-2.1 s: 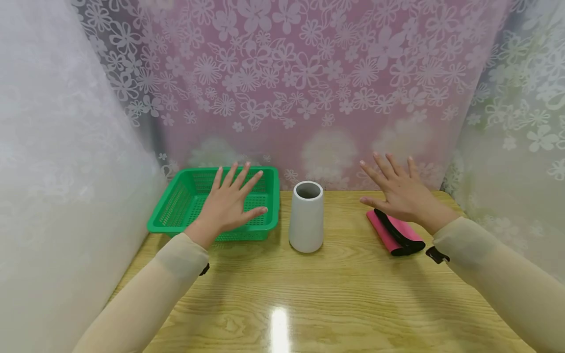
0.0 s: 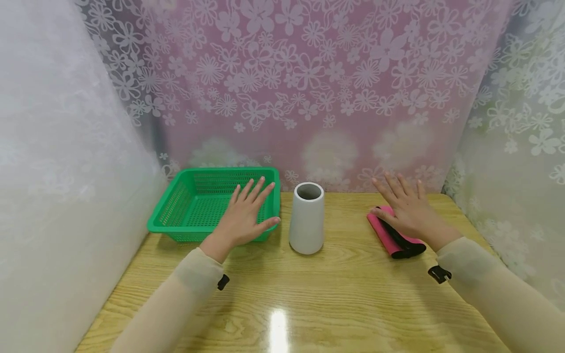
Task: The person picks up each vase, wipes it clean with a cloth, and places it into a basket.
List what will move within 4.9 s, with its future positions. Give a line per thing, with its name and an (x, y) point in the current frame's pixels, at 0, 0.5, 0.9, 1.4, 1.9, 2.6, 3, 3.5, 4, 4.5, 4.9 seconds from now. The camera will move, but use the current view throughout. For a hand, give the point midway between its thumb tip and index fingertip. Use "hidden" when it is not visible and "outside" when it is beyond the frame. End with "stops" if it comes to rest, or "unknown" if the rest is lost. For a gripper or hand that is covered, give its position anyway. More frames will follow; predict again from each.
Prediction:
left hand: (283, 200) (288, 200) (290, 197) (293, 192) (299, 189) (304, 187) (306, 186) (311, 187) stops

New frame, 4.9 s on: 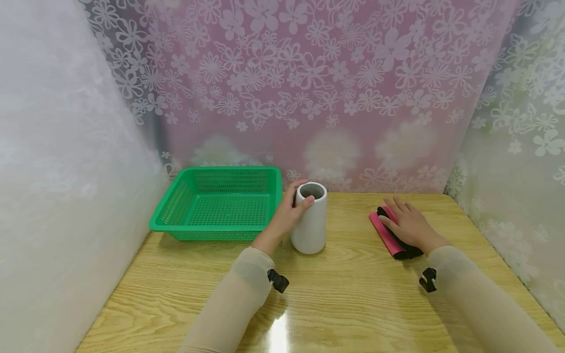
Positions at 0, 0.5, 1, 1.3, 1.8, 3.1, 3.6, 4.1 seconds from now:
pink cloth with black edging: (395, 234) (395, 234) (394, 234) (393, 234) (392, 233) (396, 226) (382, 218) (368, 210)
right hand: (387, 208) (386, 213) (383, 217) (381, 219) (382, 220) (381, 211) (371, 199) (362, 189)

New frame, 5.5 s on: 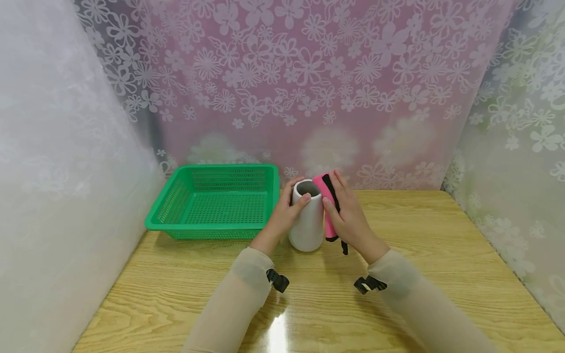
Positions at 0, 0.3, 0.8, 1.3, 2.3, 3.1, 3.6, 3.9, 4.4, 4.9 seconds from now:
pink cloth with black edging: (330, 206) (326, 206) (326, 209) (326, 213) (326, 231) (329, 241) (335, 238) (343, 227) (348, 210) (343, 199)
right hand: (332, 185) (330, 183) (335, 183) (335, 186) (332, 203) (329, 211) (331, 210) (341, 199) (349, 181) (350, 166)

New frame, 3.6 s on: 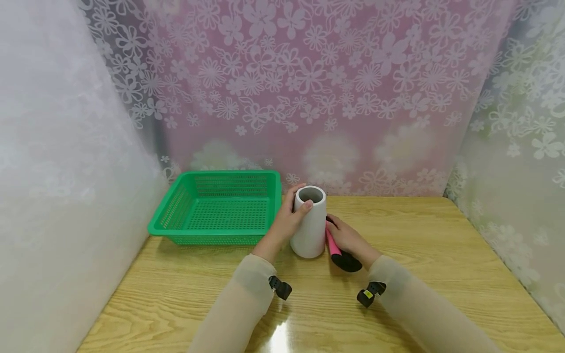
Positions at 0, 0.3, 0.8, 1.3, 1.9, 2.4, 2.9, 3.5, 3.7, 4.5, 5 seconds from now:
pink cloth with black edging: (336, 244) (345, 233) (349, 216) (344, 204) (329, 206) (329, 206) (326, 208) (326, 212) (327, 214) (329, 233) (331, 244)
right hand: (333, 216) (342, 204) (350, 186) (351, 172) (339, 183) (338, 184) (333, 187) (337, 188) (338, 188) (335, 203) (333, 215)

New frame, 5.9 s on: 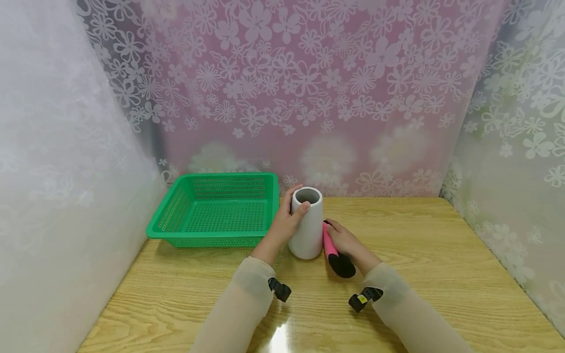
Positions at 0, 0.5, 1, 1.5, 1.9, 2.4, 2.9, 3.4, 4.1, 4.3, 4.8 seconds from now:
pink cloth with black edging: (333, 249) (342, 241) (346, 229) (346, 219) (342, 210) (332, 202) (325, 205) (325, 209) (325, 219) (325, 223) (325, 235)
right hand: (332, 221) (341, 213) (344, 199) (344, 189) (343, 178) (338, 174) (333, 182) (335, 186) (333, 194) (332, 197) (330, 205)

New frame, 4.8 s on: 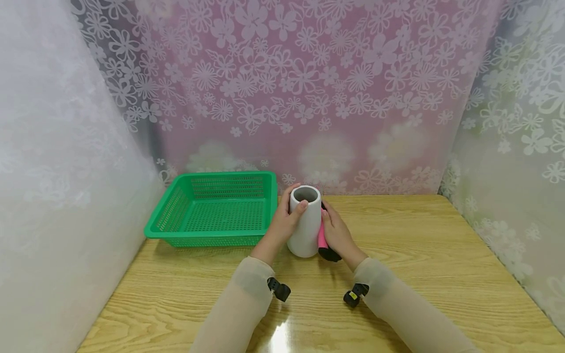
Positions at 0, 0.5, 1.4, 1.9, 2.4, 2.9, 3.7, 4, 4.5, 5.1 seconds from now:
pink cloth with black edging: (324, 233) (326, 243) (334, 249) (344, 241) (348, 226) (346, 214) (332, 201) (327, 203) (322, 208) (324, 213)
right hand: (328, 203) (327, 214) (332, 222) (339, 214) (343, 197) (343, 183) (336, 173) (334, 178) (330, 182) (331, 188)

